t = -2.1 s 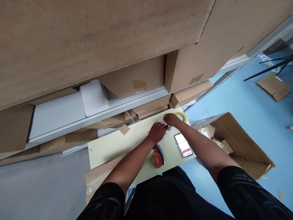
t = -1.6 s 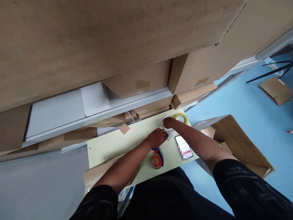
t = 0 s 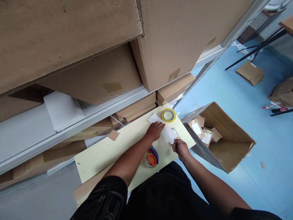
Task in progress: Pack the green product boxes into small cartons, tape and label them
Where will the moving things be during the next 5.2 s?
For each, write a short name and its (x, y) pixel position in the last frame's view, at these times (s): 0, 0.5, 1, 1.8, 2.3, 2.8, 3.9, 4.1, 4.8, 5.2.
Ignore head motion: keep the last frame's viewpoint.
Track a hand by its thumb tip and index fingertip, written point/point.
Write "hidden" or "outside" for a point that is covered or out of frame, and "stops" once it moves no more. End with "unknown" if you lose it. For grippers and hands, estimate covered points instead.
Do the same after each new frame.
white shipping label: (169, 135) (171, 145) (155, 156) outside outside outside outside outside outside outside
left hand: (159, 130)/(165, 125) (160, 131)/(165, 124) (132, 146)/(143, 152) outside outside outside outside outside outside outside
right hand: (174, 140)/(175, 142) (177, 149)/(179, 153) (169, 154)/(172, 156) outside outside outside outside outside outside outside

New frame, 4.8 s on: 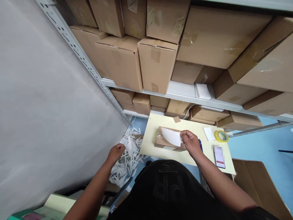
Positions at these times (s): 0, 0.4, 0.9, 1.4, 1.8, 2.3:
white shipping label: (171, 137) (177, 128) (176, 134) (175, 135) (171, 136) (171, 135)
left hand: (124, 147)/(123, 151) (120, 142)/(119, 144) (158, 134)/(160, 140) (166, 135)/(164, 140) (164, 136)/(162, 139) (164, 136)/(166, 131)
right hand: (182, 134)/(180, 137) (188, 135)/(186, 138) (188, 141)/(186, 139) (184, 140)/(184, 142) (180, 141)/(177, 141) (178, 140)/(178, 133)

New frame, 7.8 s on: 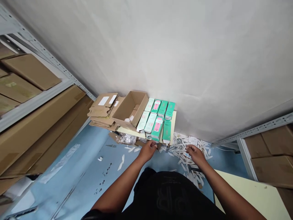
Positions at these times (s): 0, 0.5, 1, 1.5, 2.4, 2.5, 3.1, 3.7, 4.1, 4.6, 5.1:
green and white product box: (157, 128) (157, 123) (158, 123) (158, 124) (185, 148) (188, 152) (257, 218) (269, 218) outside outside outside
left hand: (156, 146)/(156, 144) (160, 132)/(156, 125) (162, 134)/(158, 124) (160, 135)/(157, 124) (180, 142)/(185, 141) (184, 145)/(188, 145) (276, 212)/(259, 212) (258, 206)/outside outside outside outside
right hand: (187, 148)/(185, 148) (176, 144)/(176, 145) (181, 146)/(180, 146) (187, 150)/(185, 151) unknown

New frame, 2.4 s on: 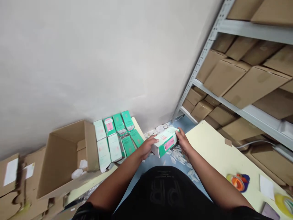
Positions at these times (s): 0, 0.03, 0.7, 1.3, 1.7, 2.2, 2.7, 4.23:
green and white product box: (165, 142) (168, 142) (213, 142) (215, 136) (220, 136) (224, 139) (219, 136) (223, 138)
left hand: (159, 140)/(161, 136) (163, 140)/(165, 137) (215, 132)/(212, 138) (209, 135)/(219, 134) (216, 135)/(222, 135) (218, 138)/(225, 138) (221, 131)/(220, 131) (219, 141)/(218, 137)

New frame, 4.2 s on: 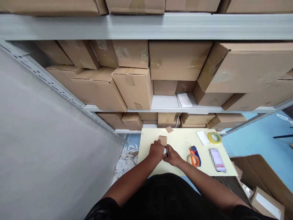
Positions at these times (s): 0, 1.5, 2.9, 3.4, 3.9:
green and white product box: (164, 149) (156, 163) stops
white bottle: (165, 151) (160, 152) (173, 146) (173, 149) (173, 160)
left hand: (164, 156)/(162, 151) (152, 137)/(156, 130) (177, 142)/(172, 135) (174, 145)/(171, 137) (176, 165)/(174, 148)
right hand: (165, 158)/(165, 148) (170, 158)/(162, 154) (179, 158)/(175, 149) (177, 160)/(176, 148) (183, 149)/(179, 136)

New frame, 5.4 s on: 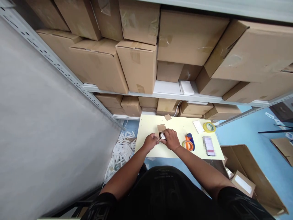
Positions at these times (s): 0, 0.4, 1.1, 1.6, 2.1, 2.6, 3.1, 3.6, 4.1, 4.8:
green and white product box: (162, 135) (164, 135) (163, 136) (163, 136) (164, 136) (162, 137) (147, 118) stops
orange and blue tape dispenser: (188, 143) (188, 143) (188, 143) (188, 143) (188, 143) (188, 143) (188, 143) (188, 143) (187, 137) (188, 135)
left hand: (159, 137)/(159, 138) (161, 137)/(161, 135) (160, 141)/(161, 135) (161, 140)/(162, 136) (160, 141)/(162, 137) (159, 143)/(157, 135) (146, 122)/(146, 116) (145, 143)/(147, 142) (161, 153)/(161, 153) (164, 170)/(164, 170)
right hand: (160, 139)/(162, 132) (170, 140)/(170, 133) (166, 141)/(165, 136) (166, 139)/(167, 137) (166, 139)/(168, 138) (163, 143)/(162, 137) (146, 123)/(147, 118) (168, 143)/(167, 143) (190, 140)/(190, 140) (187, 136)/(188, 135)

